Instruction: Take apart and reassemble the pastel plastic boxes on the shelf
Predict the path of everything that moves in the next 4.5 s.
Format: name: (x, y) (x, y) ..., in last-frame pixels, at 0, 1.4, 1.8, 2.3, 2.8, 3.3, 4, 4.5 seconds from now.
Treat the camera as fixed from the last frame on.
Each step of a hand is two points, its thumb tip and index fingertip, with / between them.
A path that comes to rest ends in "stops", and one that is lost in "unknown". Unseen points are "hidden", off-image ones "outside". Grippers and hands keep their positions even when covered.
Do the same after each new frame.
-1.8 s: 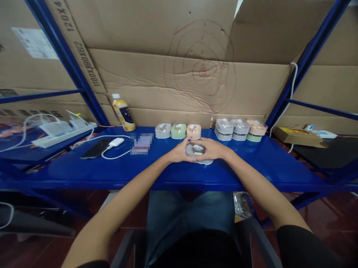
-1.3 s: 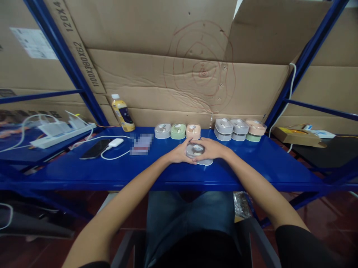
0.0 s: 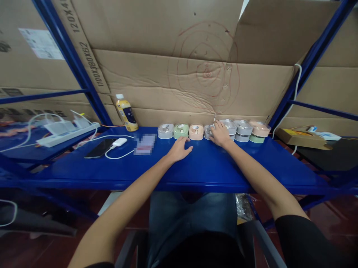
peach plastic box: (196, 132) (196, 138) (199, 151) (198, 150) (200, 148) (196, 144) (195, 132) (196, 132)
green plastic box: (181, 131) (181, 131) (181, 131) (181, 131) (181, 131) (181, 131) (178, 140) (195, 151)
clear plastic lid: hidden (214, 131) (216, 130) (199, 148) (200, 145) (197, 141) hidden hidden
left hand: (192, 147)/(190, 142) (192, 143)/(193, 145) (196, 156)/(198, 146) (199, 161)/(195, 135) (189, 150)/(187, 133) (184, 143)/(190, 135) (185, 147)/(175, 137) (192, 161)/(193, 137)
right hand: (209, 138)/(209, 129) (210, 136)/(212, 127) (211, 132)/(213, 127) (198, 161)/(193, 142) (200, 161)/(196, 139) (197, 153)/(193, 141) (195, 137)/(196, 131) (193, 159)/(192, 138)

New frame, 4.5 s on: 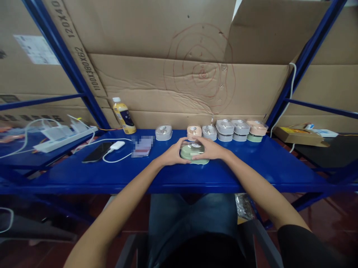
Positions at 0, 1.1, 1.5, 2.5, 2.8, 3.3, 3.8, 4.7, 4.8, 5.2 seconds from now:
green plastic box: (194, 152) (194, 152) (195, 154) (179, 150) (181, 137) (179, 132) stops
gray plastic box: (163, 132) (163, 132) (163, 132) (163, 132) (163, 132) (163, 132) (195, 159) (182, 135) (184, 137) (199, 157)
clear plastic lid: (193, 147) (212, 132) (195, 148) (178, 146) (180, 134) hidden hidden hidden hidden hidden
clear plastic lid: hidden hidden hidden hidden hidden hidden (195, 156) (213, 132) (213, 132) (205, 142)
left hand: (191, 163)/(192, 138) (190, 159)/(191, 154) (192, 164)/(189, 138) (177, 159)/(173, 150) (179, 143)/(174, 137) (174, 143)/(169, 133) (194, 175)/(197, 153) (179, 143)/(179, 140) (181, 145)/(181, 141) (196, 165)/(196, 149)
right hand: (192, 160)/(190, 139) (212, 134)/(212, 130) (194, 159)/(190, 143) (196, 151)/(196, 138) (199, 148)/(199, 140) (198, 151)/(198, 144) (195, 171)/(188, 142) (209, 135)/(211, 128) (210, 133)/(211, 128) (202, 150)/(201, 134)

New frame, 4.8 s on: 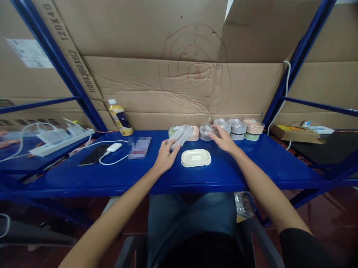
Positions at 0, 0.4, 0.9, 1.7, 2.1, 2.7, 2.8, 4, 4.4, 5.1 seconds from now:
green plastic box: (173, 131) (173, 131) (173, 131) (173, 131) (173, 131) (179, 133) (177, 133) (194, 153) (176, 139) (193, 155)
gray plastic box: (181, 137) (196, 156) (193, 155) (198, 122) (207, 124) stops
clear plastic lid: hidden hidden hidden hidden hidden hidden hidden (219, 137) (216, 137) (211, 138)
clear plastic lid: (210, 132) (202, 142) (194, 152) hidden hidden hidden hidden hidden hidden hidden
left hand: (178, 145)/(178, 141) (194, 165)/(193, 149) (195, 165)/(192, 145) (200, 129)/(188, 119) (214, 126)/(200, 122) (184, 139)/(179, 128) (183, 139)/(176, 130) (189, 162)/(193, 154) (175, 142)/(175, 143) (189, 165)/(191, 150)
right hand: (207, 133)/(209, 128) (199, 150)/(198, 134) (193, 167)/(187, 146) (236, 115)/(226, 122) (233, 115)/(224, 124) (225, 120)/(218, 128) (221, 122)/(216, 130) (210, 136)/(213, 138) unknown

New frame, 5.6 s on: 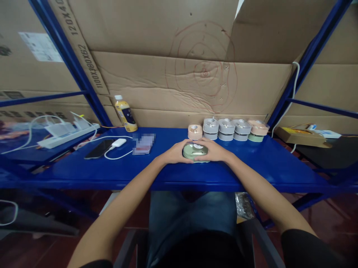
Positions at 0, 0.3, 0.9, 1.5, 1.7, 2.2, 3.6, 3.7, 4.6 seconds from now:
peach plastic box: (195, 132) (195, 132) (194, 131) (196, 146) (198, 150) (200, 152) (198, 151) stops
green plastic box: (195, 152) (194, 152) (169, 137) (169, 132) (171, 131) (168, 132) stops
clear plastic lid: hidden hidden hidden (196, 143) (199, 147) (215, 130) (198, 147) stops
clear plastic lid: (196, 149) (195, 149) (169, 134) hidden hidden hidden hidden hidden hidden
left hand: (194, 164)/(195, 142) (194, 162)/(194, 144) (174, 146)/(157, 135) (174, 139)/(159, 127) (182, 141)/(174, 128) (198, 160)/(201, 151) (194, 163)/(192, 134) (194, 163)/(192, 134) (195, 164)/(195, 139)
right hand: (194, 160)/(190, 142) (194, 162)/(189, 142) (188, 143)/(190, 131) (189, 150)/(197, 138) (195, 158)/(194, 140) (210, 137)/(212, 126) (197, 158)/(190, 141) (197, 158)/(189, 142) (196, 162)/(189, 145)

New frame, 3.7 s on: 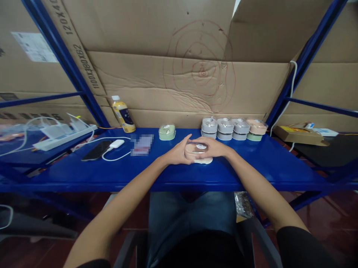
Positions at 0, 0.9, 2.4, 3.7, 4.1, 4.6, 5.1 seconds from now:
peach plastic box: (197, 152) (196, 152) (196, 151) (182, 130) stops
gray plastic box: (209, 124) (209, 124) (209, 124) (205, 129) (199, 148) (199, 151) (196, 142)
clear plastic lid: hidden hidden hidden hidden (199, 145) (199, 148) (213, 129)
left hand: (194, 163)/(192, 134) (195, 164)/(195, 139) (194, 163)/(196, 139) (192, 135)/(188, 126) (193, 158)/(193, 139) (198, 163)/(195, 138) (192, 148)/(193, 144)
right hand: (197, 158)/(189, 142) (195, 162)/(189, 145) (196, 162)/(188, 143) (208, 138)/(206, 123) (209, 160)/(202, 144) (199, 159)/(197, 139) (215, 133)/(215, 129)

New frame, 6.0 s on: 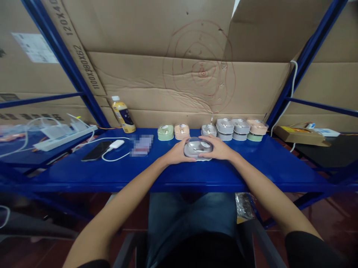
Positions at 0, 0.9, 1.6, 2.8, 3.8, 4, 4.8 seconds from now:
gray plastic box: (199, 149) (198, 150) (163, 124) stops
gray plastic box: (224, 125) (224, 125) (223, 125) (199, 147) (199, 146) (192, 131) (199, 148)
clear plastic lid: hidden hidden hidden (199, 144) (213, 132) (216, 130) (199, 144)
left hand: (196, 161)/(194, 139) (194, 161)/(195, 140) (169, 128)/(155, 122) (181, 132)/(177, 126) (194, 151)/(196, 148) (184, 136)/(187, 138) (196, 159)/(194, 137)
right hand: (201, 155)/(199, 136) (200, 159)/(199, 137) (221, 135)/(223, 121) (209, 157)/(203, 144) unknown

